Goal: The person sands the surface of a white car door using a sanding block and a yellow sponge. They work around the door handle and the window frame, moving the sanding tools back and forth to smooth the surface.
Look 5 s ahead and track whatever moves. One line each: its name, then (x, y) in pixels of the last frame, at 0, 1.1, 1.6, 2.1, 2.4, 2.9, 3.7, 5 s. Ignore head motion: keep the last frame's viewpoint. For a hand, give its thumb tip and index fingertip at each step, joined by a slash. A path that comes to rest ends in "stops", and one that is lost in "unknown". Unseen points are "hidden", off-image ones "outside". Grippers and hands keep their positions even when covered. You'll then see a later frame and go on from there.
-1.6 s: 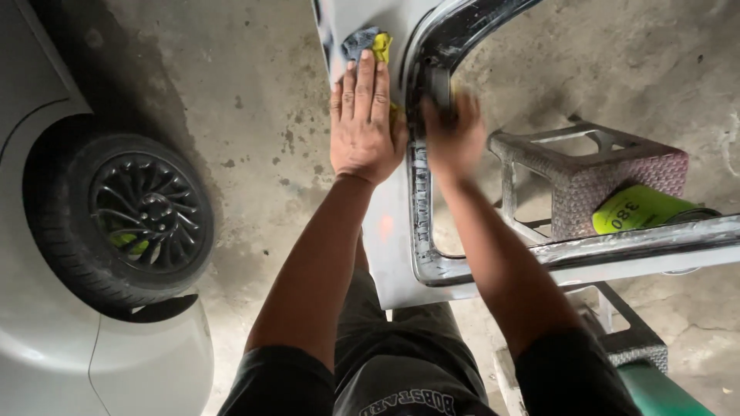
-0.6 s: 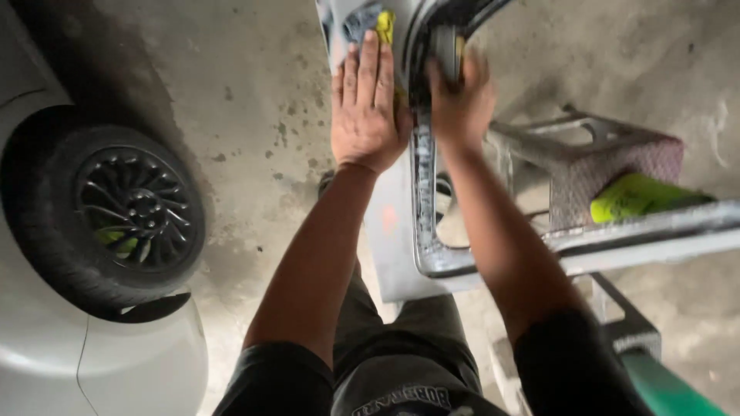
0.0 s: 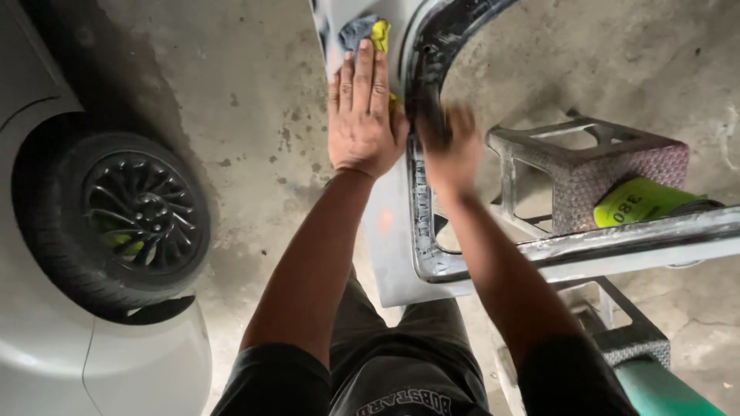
gray sanding block: (432, 122) (439, 129) (438, 136) (442, 129) (448, 81) (432, 120) (425, 139) (437, 170)
right hand: (421, 118)/(441, 123) (425, 124)/(443, 116) (420, 139)/(455, 127) (423, 130)/(453, 121) (432, 89)/(462, 85) (421, 125)/(446, 121) (413, 140)/(431, 142) (422, 170)/(444, 165)

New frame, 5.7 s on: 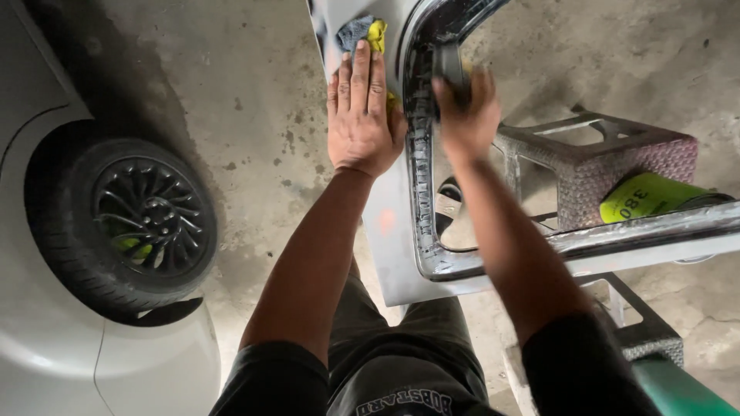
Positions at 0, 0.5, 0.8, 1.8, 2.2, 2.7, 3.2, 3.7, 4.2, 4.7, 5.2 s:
yellow and gray cloth: (368, 50) (366, 50) (365, 50) (365, 47) (362, 59) (405, 111) (404, 218) (358, 72) (361, 63) (362, 59) (362, 51)
gray sanding block: (452, 74) (444, 124) (434, 146) (431, 67) (426, 191) (447, 187) (442, 180) (422, 168) (403, 104) (403, 126) (402, 151)
left hand: (392, 107)/(371, 51) (392, 104)/(370, 51) (391, 105)/(368, 50) (392, 111)/(368, 49) (392, 113)/(365, 61) (419, 121)/(411, 73) (398, 230)/(409, 204) (362, 91)/(341, 51) (366, 89)/(348, 39) (368, 87)/(349, 38) (368, 83)/(348, 32)
right hand: (436, 82)/(468, 73) (425, 126)/(449, 120) (419, 149)/(445, 144) (415, 82)/(441, 83) (413, 193)/(433, 192) (435, 186)/(444, 184) (430, 181)/(445, 174) (403, 171)/(418, 162) (392, 114)/(412, 115) (393, 125)/(407, 128) (395, 149)/(406, 149)

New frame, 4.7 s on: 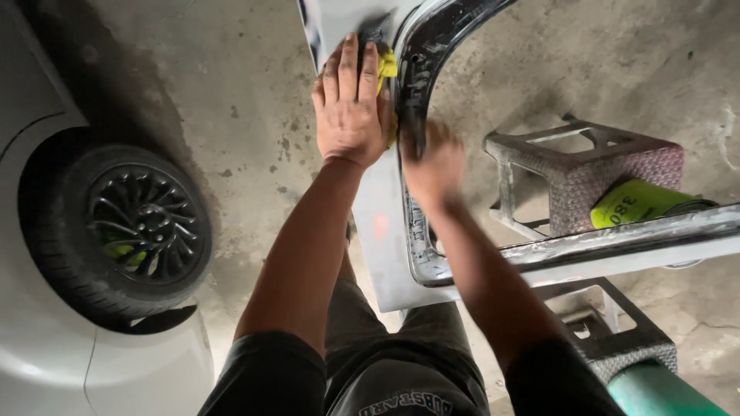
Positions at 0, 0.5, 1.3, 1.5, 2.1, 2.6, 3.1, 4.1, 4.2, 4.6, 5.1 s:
gray sanding block: (415, 132) (413, 156) (406, 144) (410, 174) (411, 185) (413, 200) (411, 173) (402, 114) (405, 141) (410, 149) (412, 163)
right hand: (405, 130)/(419, 134) (407, 154)/(417, 155) (400, 146)/(409, 148) (403, 179)/(410, 172) (404, 188)/(415, 188) (406, 200)/(415, 200) (405, 175)/(417, 181) (399, 125)/(406, 125) (401, 138)/(408, 141) (405, 152)/(413, 154) (406, 166)/(417, 165)

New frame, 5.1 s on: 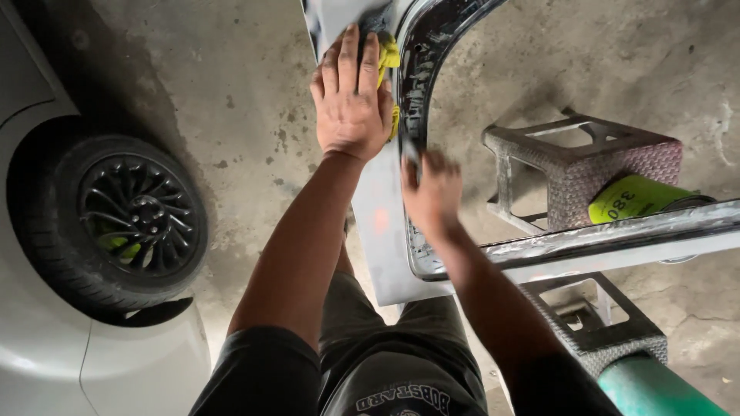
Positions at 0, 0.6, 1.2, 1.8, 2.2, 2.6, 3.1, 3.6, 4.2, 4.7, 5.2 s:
gray sanding block: (413, 158) (413, 139) (440, 175) (419, 130) (418, 111) (412, 153) (417, 122) (423, 62) (422, 45) (425, 75) (423, 92)
right hand: (407, 161)/(418, 161) (407, 143)/(418, 144) (424, 174)/(434, 164) (406, 135)/(423, 133) (404, 113)/(416, 111) (405, 155)/(417, 152) (408, 115)/(420, 121) (412, 74)/(426, 62) (409, 53)/(434, 45) (414, 85)/(440, 46) (408, 154)/(411, 87)

